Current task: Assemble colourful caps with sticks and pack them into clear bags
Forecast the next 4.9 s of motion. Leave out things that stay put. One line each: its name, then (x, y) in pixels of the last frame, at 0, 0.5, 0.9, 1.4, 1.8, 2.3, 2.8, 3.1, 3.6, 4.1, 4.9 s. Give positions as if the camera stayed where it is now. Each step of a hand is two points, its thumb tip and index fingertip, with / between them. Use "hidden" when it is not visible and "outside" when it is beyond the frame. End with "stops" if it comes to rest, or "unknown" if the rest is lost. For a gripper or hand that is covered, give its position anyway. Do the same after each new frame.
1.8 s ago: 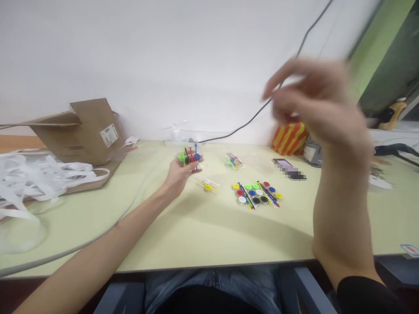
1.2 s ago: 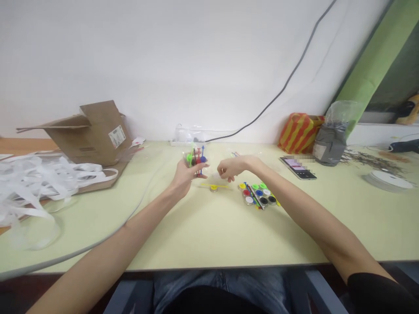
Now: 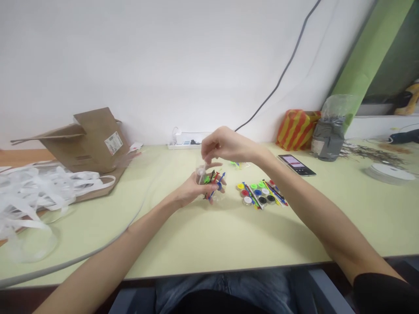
clear bag of colourful caps and sticks: (211, 183) (194, 162) (196, 168) (204, 178) (213, 187) (214, 185) (214, 191) (211, 182) (217, 190) (218, 194) (213, 200)
assembled white cap and stick: (202, 169) (186, 163) hidden hidden hidden (205, 183) (204, 184) (200, 180) (208, 188) (210, 192) (203, 196)
assembled yellow cap and stick: (212, 190) (212, 190) (211, 189) (224, 126) (207, 171) (210, 156) (215, 179) (212, 171) (217, 190) (222, 194) (215, 200)
left hand: (219, 188)/(222, 166) (204, 166)/(196, 152) (194, 157)/(194, 151) (211, 173)/(210, 164) (221, 191)/(223, 169) (222, 190)/(223, 165) (222, 186)/(223, 171) (211, 170)/(218, 163) (211, 168)/(219, 173) (210, 168)/(212, 163) (213, 172)/(209, 166)
right hand: (211, 159)/(208, 164) (212, 153)/(212, 154) (223, 194)/(223, 192) (234, 122)/(233, 125) (213, 158)/(208, 164) (217, 145)/(211, 150) (215, 166)/(215, 171) (213, 146)/(213, 126) (231, 167)/(233, 172) (235, 169)/(232, 165) (222, 177)/(223, 180)

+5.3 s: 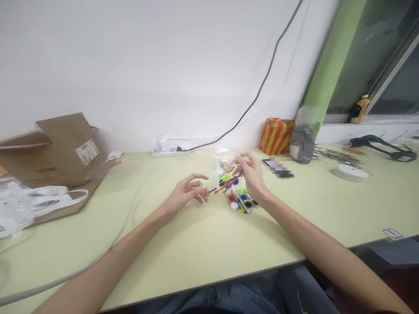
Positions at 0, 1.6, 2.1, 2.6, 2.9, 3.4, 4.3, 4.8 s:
clear bag of colourful caps and sticks: (227, 176) (206, 169) stops
yellow cap: (228, 193) (228, 193) (228, 193) (228, 193) (228, 193) (209, 185) (209, 194) (212, 192)
left hand: (205, 186)/(208, 180) (203, 194)/(208, 181) (208, 197)/(213, 184) (208, 200)/(214, 189) (207, 200)/(214, 195) (214, 196)/(214, 189) (210, 195)/(209, 196) (212, 198)/(210, 199)

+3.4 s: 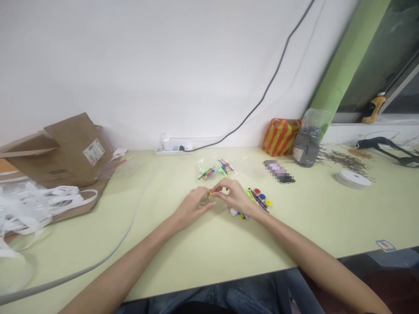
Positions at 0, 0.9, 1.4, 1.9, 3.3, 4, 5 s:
yellow cap: (211, 193) (211, 200) (213, 198) (214, 200) (207, 203) (209, 202) (211, 202)
left hand: (216, 203)/(216, 195) (212, 202)/(211, 202) (214, 204)/(212, 204) (214, 204)/(212, 203) (208, 205)/(204, 206) (209, 205)/(203, 209) (212, 207)/(208, 207)
right hand: (212, 193)/(213, 195) (235, 253)/(240, 261) (255, 301)/(253, 305) (258, 289)/(248, 272) outside (235, 202)/(235, 204) (240, 206)/(238, 211)

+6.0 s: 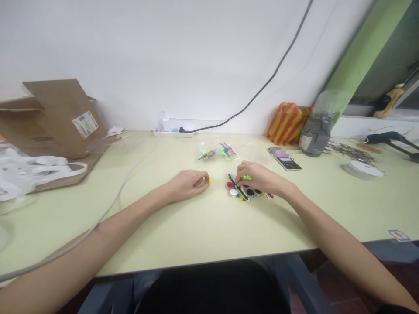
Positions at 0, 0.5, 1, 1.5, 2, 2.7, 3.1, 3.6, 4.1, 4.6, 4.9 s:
yellow cap: (209, 181) (210, 181) (209, 181) (209, 181) (211, 173) (217, 175) (213, 171) (206, 171) (203, 171) hidden hidden
yellow stick: (236, 192) (236, 192) (236, 192) (237, 188) (239, 162) (216, 172) (213, 172) (205, 171) (203, 170) hidden hidden
red cap: (229, 185) (229, 185) (229, 185) (229, 185) (229, 185) (229, 185) (229, 185) (229, 185) (229, 185) (229, 185) (220, 186)
left hand: (209, 185)/(208, 184) (209, 185)/(210, 184) (209, 185)/(210, 184) (209, 185)/(209, 184) (211, 178)/(211, 174) (221, 181)/(224, 177) (218, 173)/(218, 174) (207, 170)/(204, 175) (201, 169)/(199, 173) (210, 178)/(218, 173) (217, 191)/(223, 189)
right hand: (238, 184)/(238, 189) (236, 190)/(237, 193) (235, 189)/(236, 193) (236, 182)/(237, 186) (238, 165)/(240, 166) (219, 170)/(225, 171) (222, 167)/(224, 169) (235, 176)/(233, 180) (231, 181)/(231, 184) (222, 180)/(218, 180) (235, 176)/(234, 179)

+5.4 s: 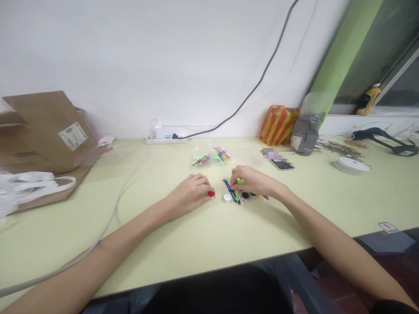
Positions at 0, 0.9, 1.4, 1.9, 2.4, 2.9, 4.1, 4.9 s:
red cap: (211, 194) (211, 196) (211, 195) (210, 193) (204, 186) (210, 185) (205, 185) (199, 185)
red stick: (236, 195) (236, 195) (237, 192) (232, 188) (221, 182) (205, 192) (208, 186) (202, 184)
black stick: (232, 192) (232, 192) (232, 192) (232, 192) (221, 192) stops
left hand: (212, 196)/(215, 197) (211, 194)/(213, 198) (210, 194)/(215, 197) (213, 197)/(214, 195) (207, 189)/(206, 187) (216, 193)/(218, 186) (207, 189)/(208, 188) (202, 188)/(201, 185)
right hand: (233, 188)/(232, 191) (234, 190)/(234, 192) (238, 191)/(237, 194) (231, 181)/(231, 185) (230, 175)/(228, 179) (214, 187)/(214, 188) (220, 185)/(215, 182) (226, 203)/(225, 201)

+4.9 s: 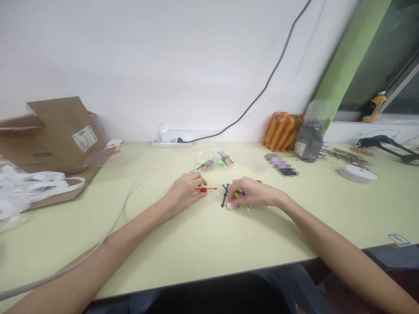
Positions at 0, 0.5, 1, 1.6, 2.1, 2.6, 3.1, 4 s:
white cap: (230, 206) (216, 193) stops
left hand: (206, 192)/(206, 189) (217, 200)/(217, 195) (211, 193)/(207, 196) (212, 194)/(211, 195) (212, 195)/(210, 195) (212, 195)/(217, 190) stops
right hand: (230, 208)/(230, 206) (217, 195)/(219, 197) (238, 188)/(238, 192) (228, 193)/(227, 196) (237, 190)/(236, 193) (240, 192)/(238, 196) (229, 190)/(226, 193) (241, 199)/(241, 202)

